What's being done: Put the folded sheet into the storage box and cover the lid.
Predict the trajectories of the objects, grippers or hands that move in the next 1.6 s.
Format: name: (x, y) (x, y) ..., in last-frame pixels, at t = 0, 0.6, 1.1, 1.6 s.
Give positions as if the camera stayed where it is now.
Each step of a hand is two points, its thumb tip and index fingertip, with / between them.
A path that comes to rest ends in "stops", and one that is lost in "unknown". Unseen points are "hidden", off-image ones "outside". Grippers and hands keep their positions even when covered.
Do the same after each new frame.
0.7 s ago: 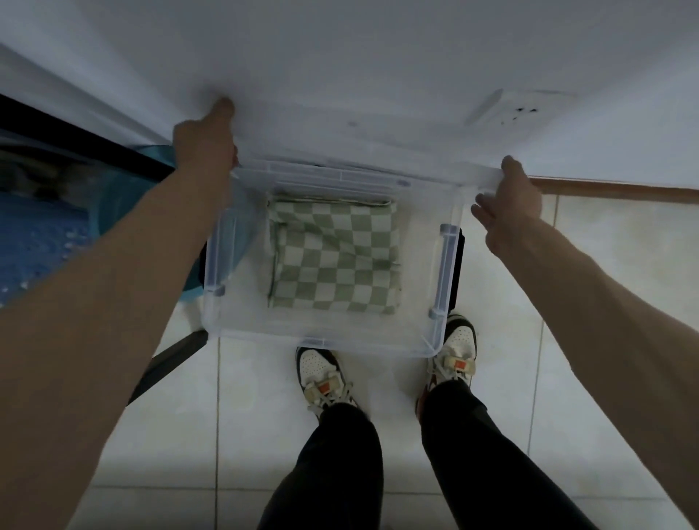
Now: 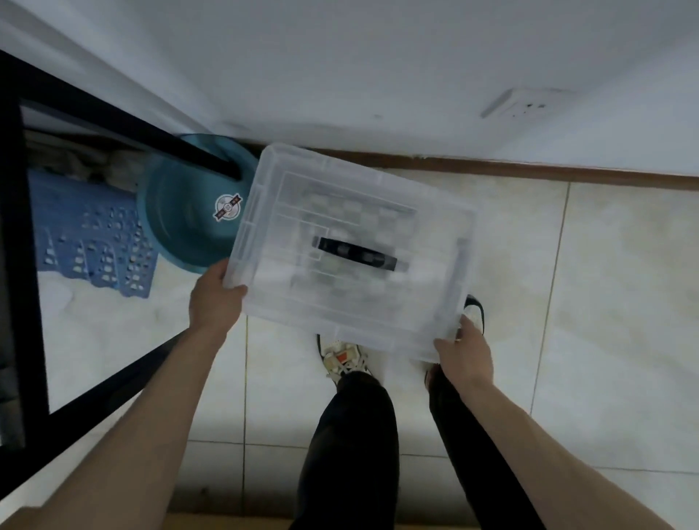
clear plastic lid with black handle: (354, 252) (373, 250) (373, 250) (363, 250)
left hand: (245, 286)/(235, 262) (270, 244)/(245, 237) (274, 240)/(263, 247) (271, 259)/(251, 255)
right hand: (442, 343)/(444, 322) (467, 301)/(479, 281) (463, 302)/(474, 287) (460, 256)/(458, 254)

